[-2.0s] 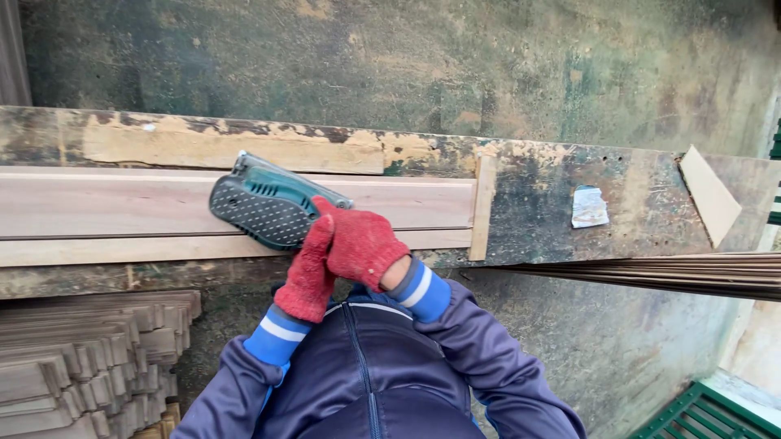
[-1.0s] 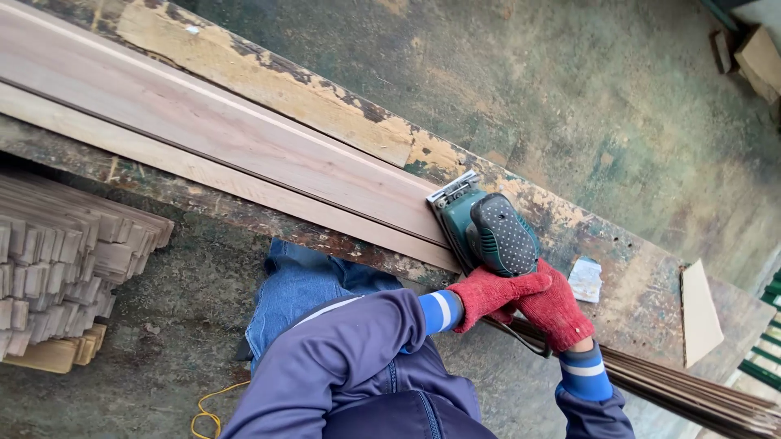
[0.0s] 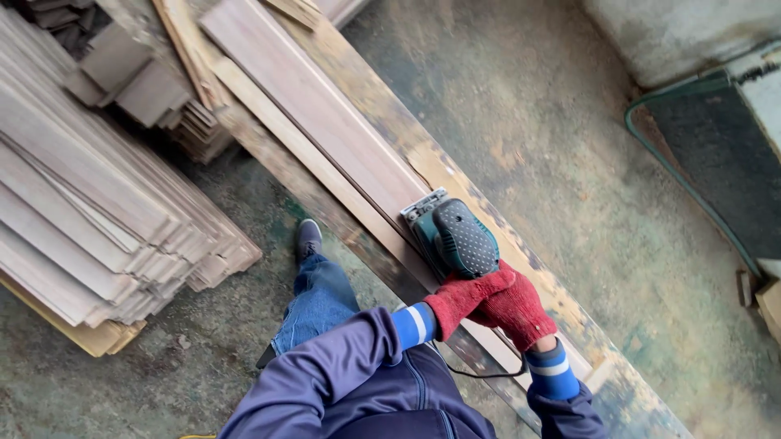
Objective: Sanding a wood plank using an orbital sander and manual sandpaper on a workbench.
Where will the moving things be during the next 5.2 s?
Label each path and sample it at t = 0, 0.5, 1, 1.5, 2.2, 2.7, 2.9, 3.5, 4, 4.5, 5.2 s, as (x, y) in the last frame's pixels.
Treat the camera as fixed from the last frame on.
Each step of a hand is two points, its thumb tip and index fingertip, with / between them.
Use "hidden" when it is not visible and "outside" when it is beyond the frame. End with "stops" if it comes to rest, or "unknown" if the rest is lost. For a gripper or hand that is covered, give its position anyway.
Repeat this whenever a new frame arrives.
teal orbital sander: (456, 239) (353, 124) outside outside (350, 131) (471, 257) (501, 286) (564, 356) (629, 408) outside outside
left hand: (515, 266)/(483, 272) (406, 137)/(391, 157) outside/(285, 35) outside/(287, 27) (420, 156)/(392, 159) (531, 294)/(499, 273) (561, 338)/(530, 312) (618, 417)/(578, 379) outside/(635, 435) outside (601, 417)/(581, 415)
right hand: (471, 292)/(482, 271) (362, 185)/(385, 162) (264, 58)/(288, 51) (246, 33)/(276, 35) (367, 176)/(383, 172) (491, 294)/(492, 296) (512, 322)/(516, 325) (573, 413)/(579, 392) outside outside outside

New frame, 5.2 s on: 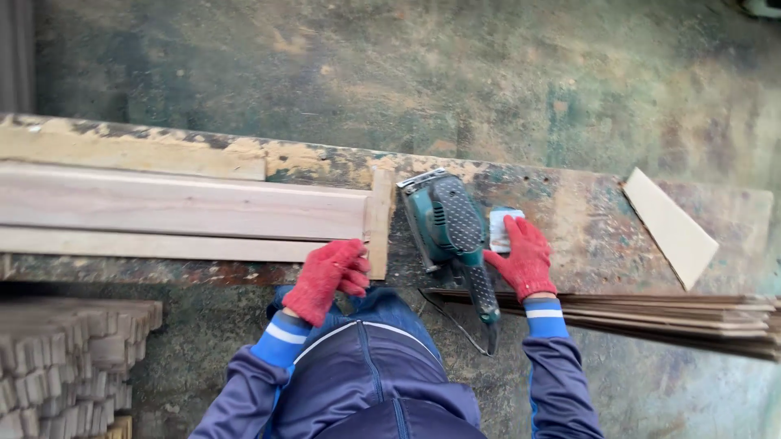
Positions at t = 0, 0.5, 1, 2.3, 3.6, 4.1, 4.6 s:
small folded pale blue sandpaper: (505, 228) (581, 212) (296, 221) (124, 189) (337, 212) (288, 223) (256, 211)
left hand: (362, 243)/(364, 252) (230, 281)/(240, 277) (31, 348)/(41, 334) (1, 159)/outside stops
right hand: (484, 252)/(507, 218) (589, 213)/(584, 223) (275, 239)/(289, 234) (108, 222)/(118, 187) (303, 221)/(319, 208) (260, 236)/(268, 224) (231, 230)/(240, 214)

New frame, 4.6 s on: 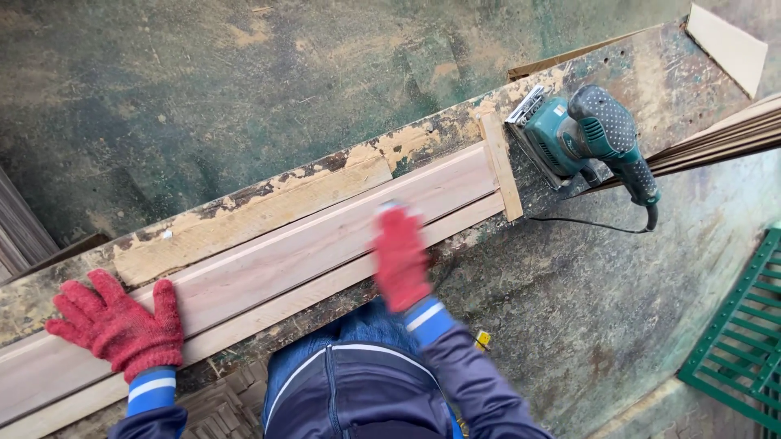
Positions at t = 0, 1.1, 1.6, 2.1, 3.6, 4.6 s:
small folded pale blue sandpaper: (394, 213) (443, 203) (482, 192) (384, 241) (185, 285) outside
left hand: (168, 285)/(96, 273) (163, 287)/(88, 278) (164, 287)/(89, 279) (162, 288)/(89, 279) outside outside
right hand: (385, 241)/(389, 222) (426, 229)/(423, 213) (450, 211)/(463, 198) (385, 252)/(383, 229) (192, 331)/(166, 304) outside

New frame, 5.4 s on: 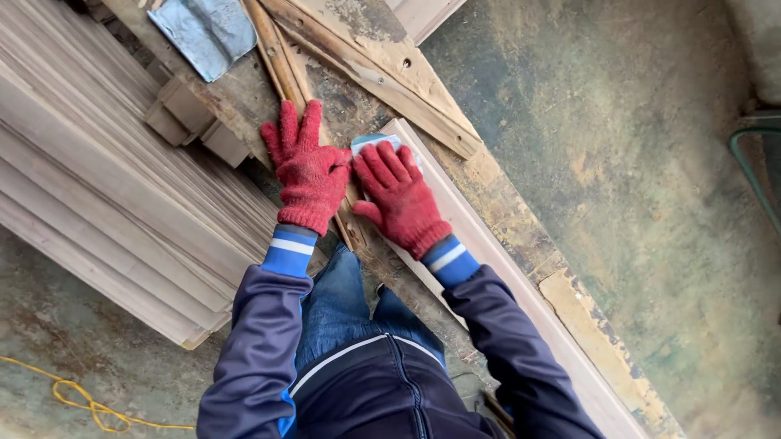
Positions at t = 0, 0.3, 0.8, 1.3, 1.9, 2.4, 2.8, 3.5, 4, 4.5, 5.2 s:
small folded pale blue sandpaper: (379, 150) (421, 205) (410, 192) (505, 292) (405, 182) (377, 137) (505, 302) (465, 226) (395, 156) (570, 359) (549, 357)
left hand: (350, 164)/(349, 149) (354, 166)/(351, 144) (353, 161)/(345, 141) (342, 144)/(330, 144) (351, 155)/(336, 148) (346, 151)/(334, 147) (346, 157)/(336, 154) (353, 167)/(341, 152) (348, 163)/(338, 149) (342, 171)/(329, 159) (387, 169)/(364, 117)
right hand: (358, 223)/(362, 168) (392, 264)/(398, 212) (375, 252)/(384, 199) (464, 326)/(482, 289) (377, 244)/(387, 194) (347, 206)/(357, 150) (466, 324)/(489, 291) (421, 267)/(440, 228) (361, 204)/(374, 163) (523, 344)/(554, 342) (507, 357)/(543, 349)

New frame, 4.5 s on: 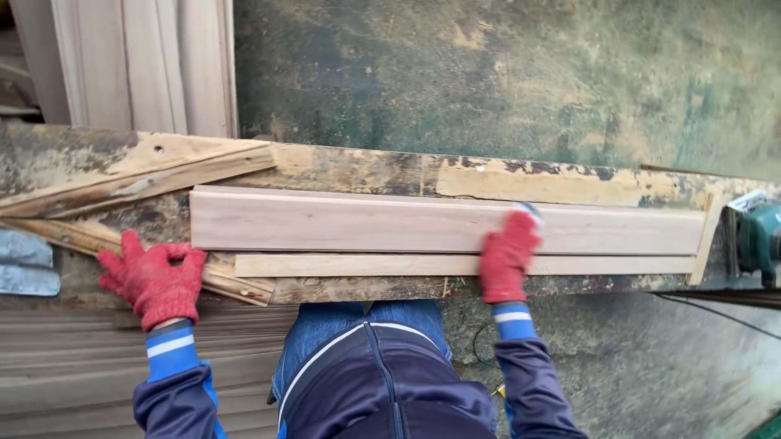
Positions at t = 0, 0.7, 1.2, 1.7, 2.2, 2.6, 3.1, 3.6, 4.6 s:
small folded pale blue sandpaper: (526, 217) (502, 232) (439, 237) (392, 214) (437, 217) (605, 224) (545, 239) (481, 216) (519, 218)
left hand: (202, 252)/(186, 252) (231, 220)/(172, 203) (215, 238)/(180, 202) (210, 242)/(178, 209) (337, 189)/(302, 158) (364, 183)/(323, 155) (357, 180)/(321, 152) (359, 181)/(321, 156) (365, 187)/(323, 159)
right hand: (481, 239)/(502, 216) (473, 261)/(489, 231) (420, 275)/(418, 241) (385, 259)/(381, 224) (419, 256)/(434, 215) (559, 238)/(585, 217) (530, 276)/(526, 243) (474, 260)/(475, 223) (489, 249)/(515, 218)

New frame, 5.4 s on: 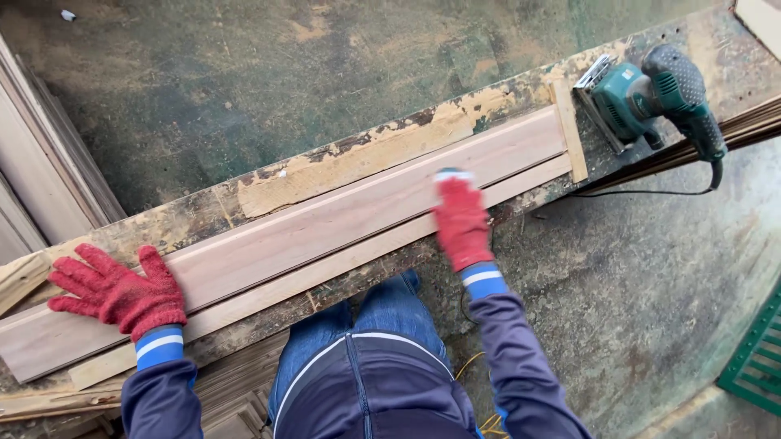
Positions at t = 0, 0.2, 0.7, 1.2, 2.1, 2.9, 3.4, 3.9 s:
small folded pale blue sandpaper: (454, 180) (488, 157) (558, 114) (551, 140) (550, 141) (537, 145) (535, 151) (509, 166)
left hand: (147, 249)/(76, 244) (204, 231)/(138, 227) (290, 207)/(245, 193) (284, 207)/(240, 205) (291, 208)/(242, 206) stops
right hand: (430, 211)/(438, 183) (457, 184)/(467, 170) (524, 140)/(537, 115) (529, 170)/(530, 143) (524, 170)/(531, 145) (515, 175)/(524, 148) (516, 177)/(517, 153) (505, 184)/(509, 166)

